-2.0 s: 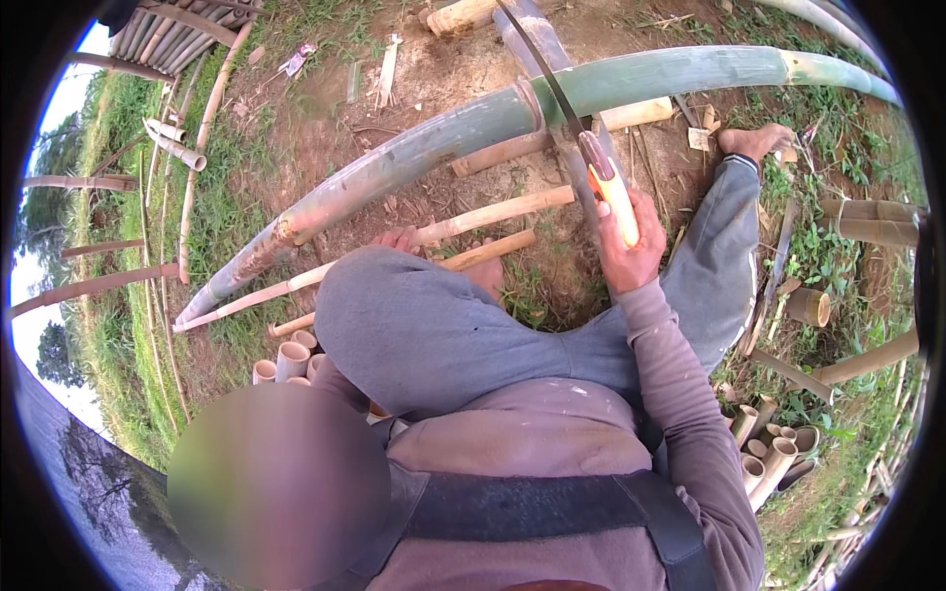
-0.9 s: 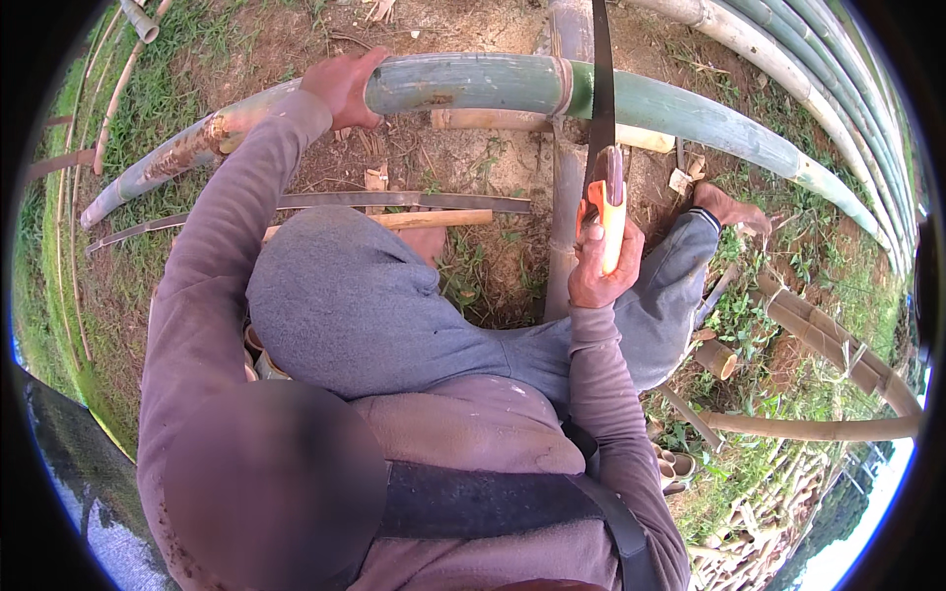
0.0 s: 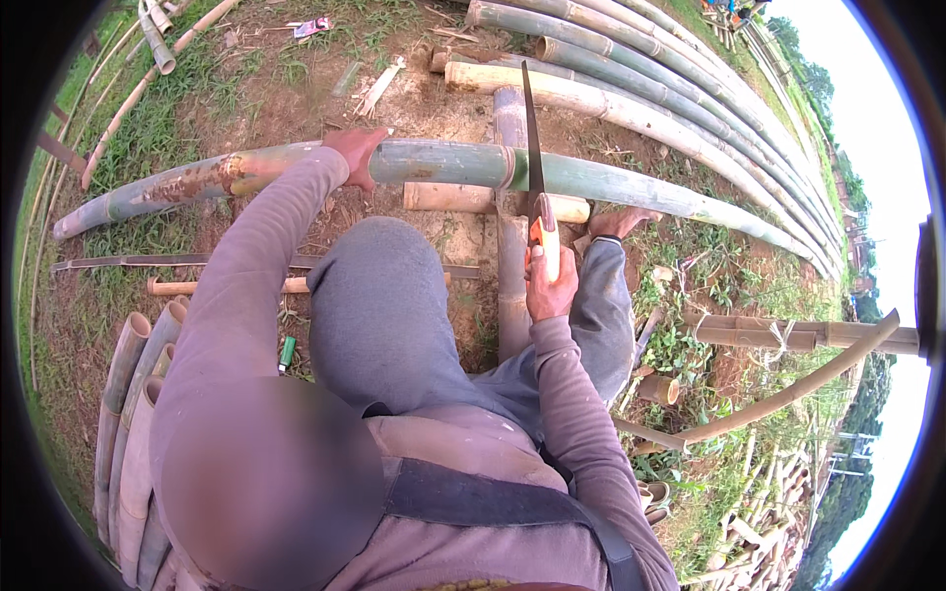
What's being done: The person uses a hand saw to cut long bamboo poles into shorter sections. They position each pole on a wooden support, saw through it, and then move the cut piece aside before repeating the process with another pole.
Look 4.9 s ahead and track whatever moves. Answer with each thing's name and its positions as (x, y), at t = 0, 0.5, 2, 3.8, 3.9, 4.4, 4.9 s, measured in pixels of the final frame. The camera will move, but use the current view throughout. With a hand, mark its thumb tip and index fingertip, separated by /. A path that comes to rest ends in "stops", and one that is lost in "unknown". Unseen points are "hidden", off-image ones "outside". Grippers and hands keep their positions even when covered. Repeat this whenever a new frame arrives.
hand saw with orange handle: (537, 185) (535, 172) (566, 191) (532, 229) (530, 196) (539, 255) (532, 232)
long green bamboo pole: (510, 167) (483, 151) (510, 150) (502, 153) (503, 155) (501, 148) (500, 147)
left hand: (364, 183)/(376, 132) (367, 172)/(372, 129) (386, 172)/(389, 124) (390, 176)/(395, 133) (393, 180)/(399, 133) (389, 174)/(397, 127) (389, 170)/(395, 126)
right hand: (534, 246)/(538, 249) (544, 231)/(542, 237) (571, 258)/(588, 248) (550, 305)/(558, 286) (548, 254)/(556, 241) (554, 324)/(562, 305) (549, 300)/(557, 282)

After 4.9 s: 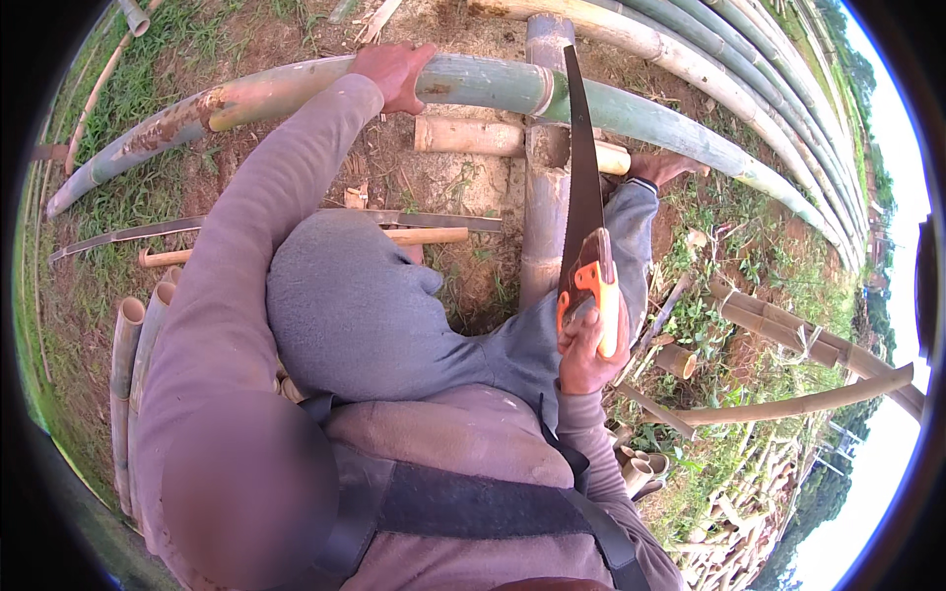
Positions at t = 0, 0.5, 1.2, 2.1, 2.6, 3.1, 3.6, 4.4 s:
hand saw with orange handle: (584, 207) (585, 133) (588, 209) (595, 79) (592, 117) (593, 85) (596, 82) (584, 121)
long green bamboo pole: (553, 95) (552, 88) (552, 88) (555, 90) (559, 87) (552, 82) (556, 81) (550, 75)
left hand: (412, 108)/(423, 56) (416, 99)/(429, 48) (412, 102)/(426, 49) (422, 97)/(436, 46) (418, 94)/(435, 44) (422, 92)/(438, 42) (425, 87)/(440, 38) (418, 85)/(435, 33)
right hand: (594, 293)/(603, 269) (599, 208)/(606, 195) (598, 295)/(610, 270) (606, 131)/(613, 125) (593, 178)/(603, 167) (601, 134)/(604, 139) (598, 137)/(596, 143) (591, 179)/(587, 187)

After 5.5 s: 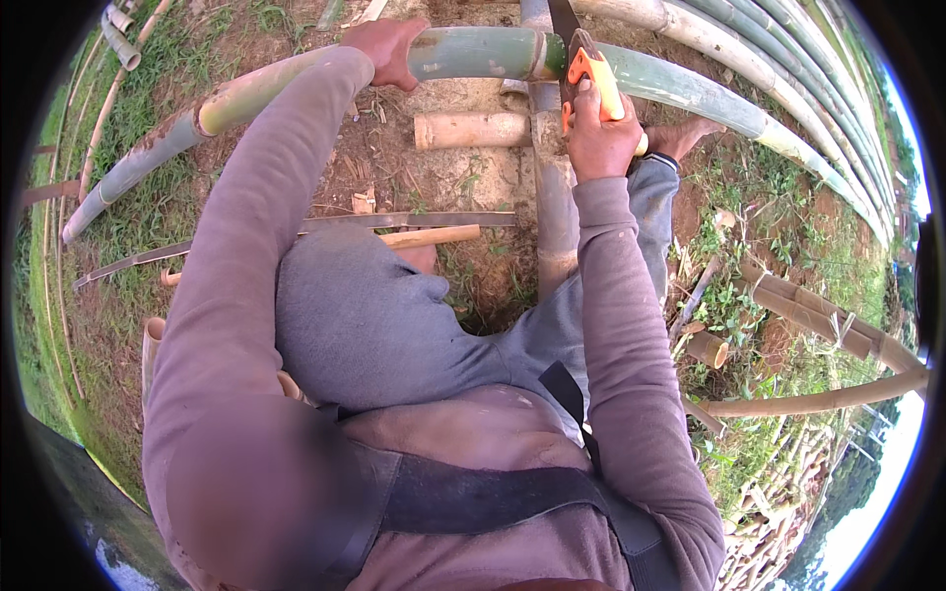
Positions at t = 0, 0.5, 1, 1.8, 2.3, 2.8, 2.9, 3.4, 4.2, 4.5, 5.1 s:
hand saw with orange handle: (578, 52) (584, 53) (582, 88) (574, 95) (577, 81) (564, 237) (587, 236) (580, 149) (577, 99) (577, 221) (576, 223)
right hand: (582, 91)/(585, 98) (588, 96)/(589, 107) (584, 152)/(590, 155) (577, 156)/(581, 162) (578, 124)/(580, 133) (551, 325)/(562, 321) (578, 333)/(585, 332) (575, 236)/(582, 239) (570, 152)/(572, 159) (574, 293)/(578, 293) (567, 298)/(572, 293)

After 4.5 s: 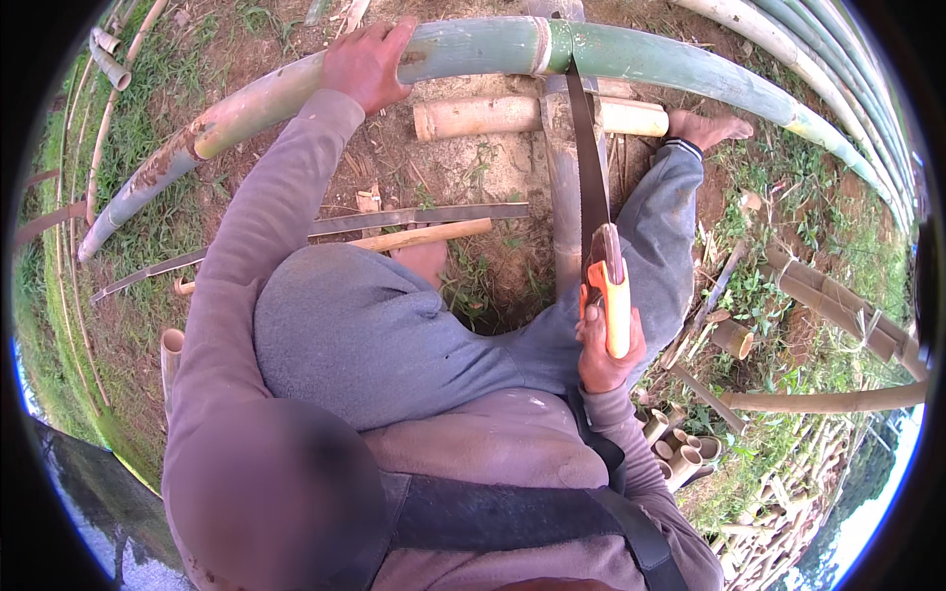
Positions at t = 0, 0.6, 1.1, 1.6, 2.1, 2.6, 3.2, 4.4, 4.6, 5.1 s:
hand saw with orange handle: (596, 214) (595, 216) (581, 91) (577, 105) (581, 73) (584, 89) (609, 214) (633, 150) (618, 152) (601, 106)
long green bamboo pole: (553, 46) (553, 48) (551, 53) (555, 62) (558, 50) (559, 61) (563, 86) (558, 75) (555, 62) (550, 45)
left hand: (401, 80)/(410, 21) (399, 80)/(409, 22) (404, 90)/(411, 30) (403, 99)/(411, 35) (406, 94)/(413, 31) (404, 99)/(414, 34) (400, 122)/(413, 56) (450, 116)/(472, 50) (461, 95)/(469, 30) (464, 74)/(471, 11)
right hand: (592, 294)/(597, 293) (585, 297)/(591, 292) (567, 159)/(575, 150) (557, 170)/(565, 167) (567, 148)/(575, 141) (586, 155)/(585, 159) (616, 288)/(619, 291) (641, 231)/(640, 226) (628, 233)/(628, 231) (589, 185)/(606, 179)

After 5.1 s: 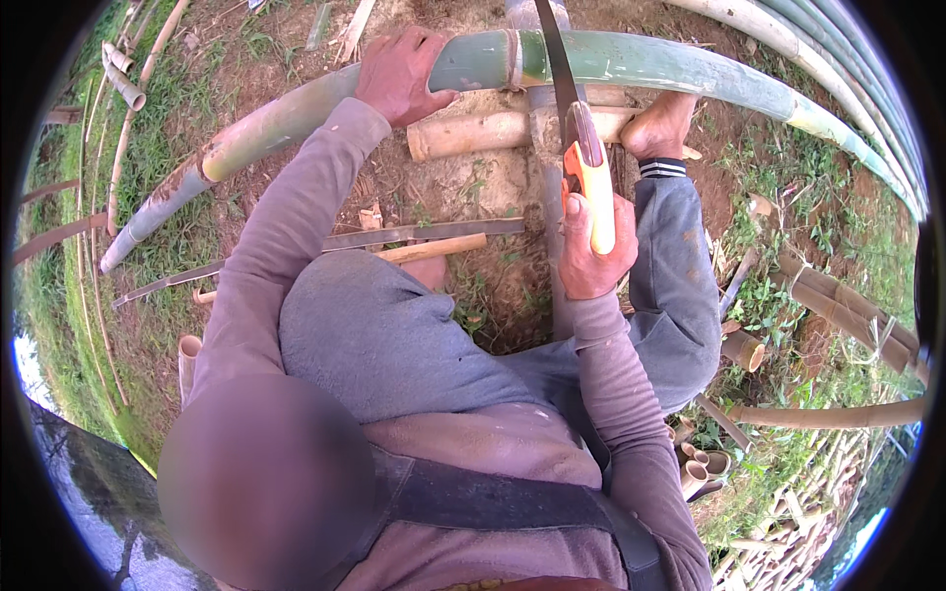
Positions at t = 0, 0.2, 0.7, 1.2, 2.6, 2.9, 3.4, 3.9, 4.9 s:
hand saw with orange handle: (575, 118) (573, 117) (578, 219) (575, 158) (562, 188) (555, 133) (556, 149) (555, 157) (563, 218)
right hand: (566, 200)/(585, 192) (565, 199)/(581, 194) (575, 289)/(585, 288) (570, 223)/(579, 228) (557, 259)/(566, 256) (554, 205)/(564, 207) (551, 211)/(562, 209) (550, 227)/(562, 226) (556, 302)/(572, 296)

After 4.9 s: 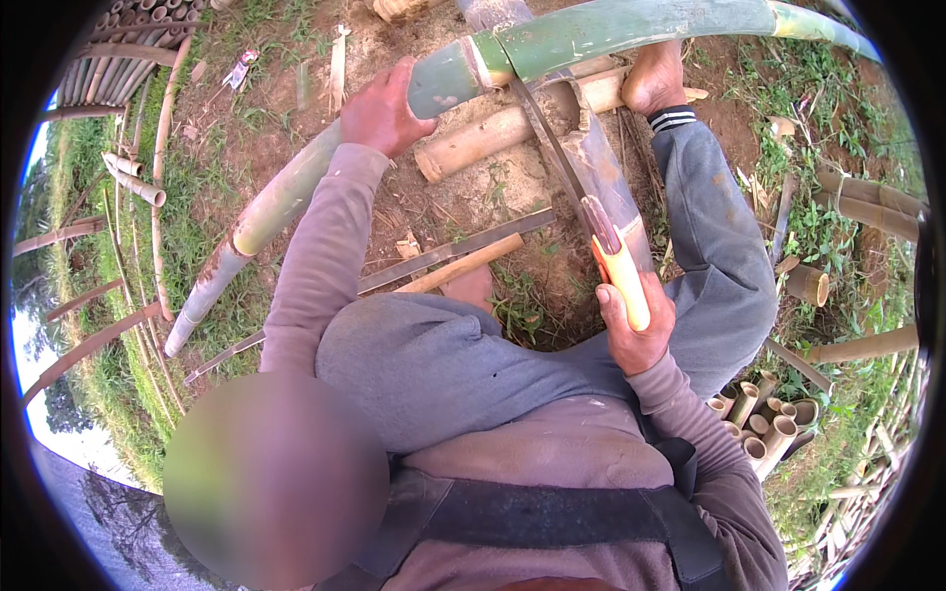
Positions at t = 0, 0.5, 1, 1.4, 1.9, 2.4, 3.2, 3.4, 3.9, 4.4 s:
hand saw with orange handle: (582, 199) (588, 214) (563, 190) (575, 182) (570, 154) (537, 126) hidden hidden hidden hidden
long green bamboo pole: (497, 56) (498, 52) (495, 29) (491, 39) (675, 16) stops
cut green bamboo section: hidden hidden hidden hidden (320, 205) (338, 273) (255, 292) (309, 250) (341, 236) (289, 492)
left hand: (431, 117)/(411, 60) (430, 111)/(408, 53) (418, 94)/(398, 36) (417, 94)/(399, 40) (446, 147)/(427, 95) (478, 257)/(474, 198) (239, 298)/(218, 305) (246, 303)/(264, 269) (246, 329)/(259, 297) (279, 534)/(271, 516)
right hand: (598, 286)/(612, 275) (595, 284)/(609, 273) (573, 265)/(590, 258) (584, 276)/(602, 266) (589, 234)/(604, 224) (594, 207)/(606, 184) (672, 94)/(641, 65) (802, 94)/(762, 68) (736, 6)/(715, 8) (333, 5)/(344, 28)

